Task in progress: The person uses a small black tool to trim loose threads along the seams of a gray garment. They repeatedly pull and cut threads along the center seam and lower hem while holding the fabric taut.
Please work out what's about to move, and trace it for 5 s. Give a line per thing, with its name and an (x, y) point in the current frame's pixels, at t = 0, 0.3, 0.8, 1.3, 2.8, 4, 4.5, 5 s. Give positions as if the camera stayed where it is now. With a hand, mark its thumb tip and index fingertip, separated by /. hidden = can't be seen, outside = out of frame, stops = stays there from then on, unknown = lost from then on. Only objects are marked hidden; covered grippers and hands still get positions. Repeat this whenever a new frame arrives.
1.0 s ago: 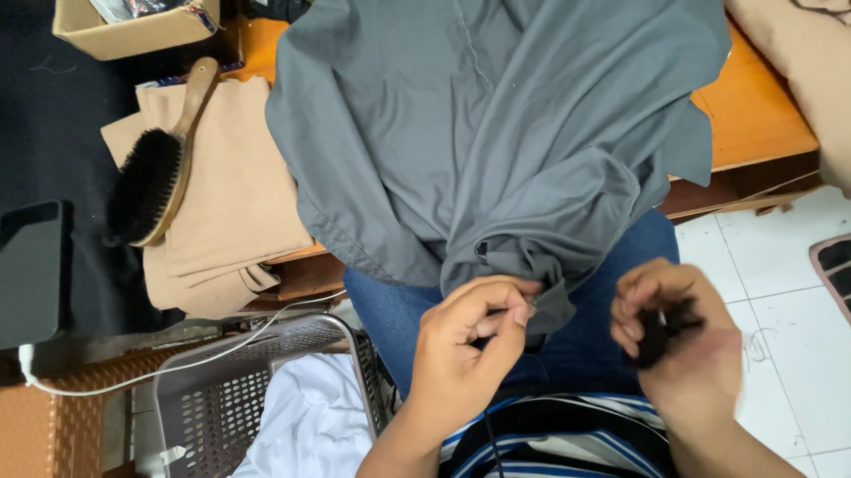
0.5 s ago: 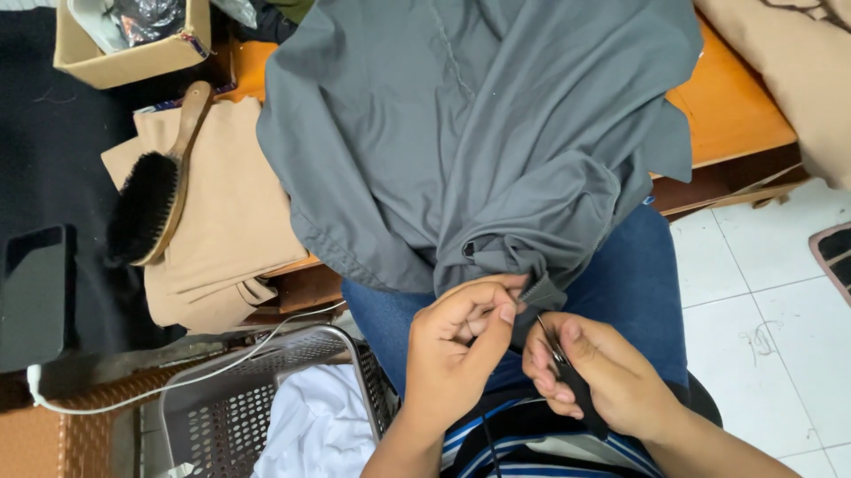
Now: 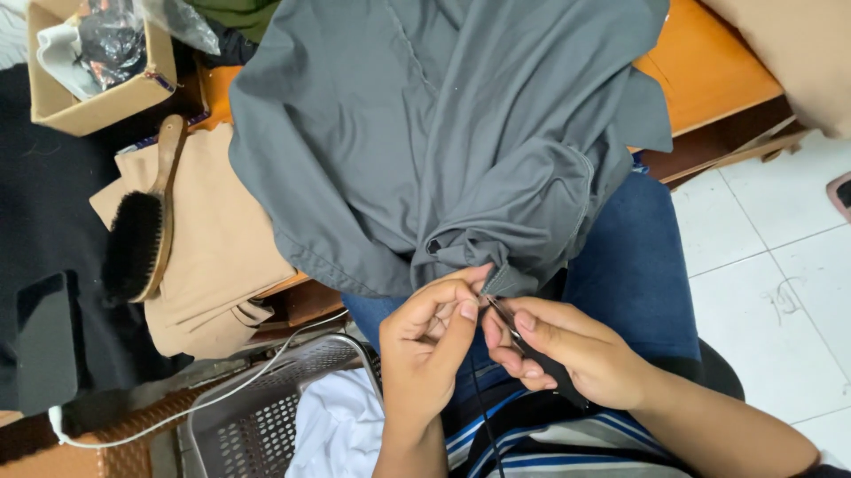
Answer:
gray garment: (445, 139) (456, 143) (451, 139) (447, 142) (431, 151) stops
small black thread snips: (540, 357) (545, 353) (542, 349) (541, 347) (549, 285) (518, 306) (556, 301) (515, 317)
left hand: (470, 302)/(479, 308) (485, 304)/(492, 323) (482, 301)/(489, 318) (485, 299)/(491, 322) (448, 302)/(450, 312) (449, 278)/(464, 287) (415, 280)/(425, 286) (422, 286)/(432, 294)
right hand: (517, 315)/(498, 349) (514, 311)/(510, 349) (507, 307)/(512, 342) (509, 304)/(517, 340) (496, 279)/(494, 260) (487, 288)/(497, 316) (494, 305)/(491, 294) (466, 304)/(465, 311)

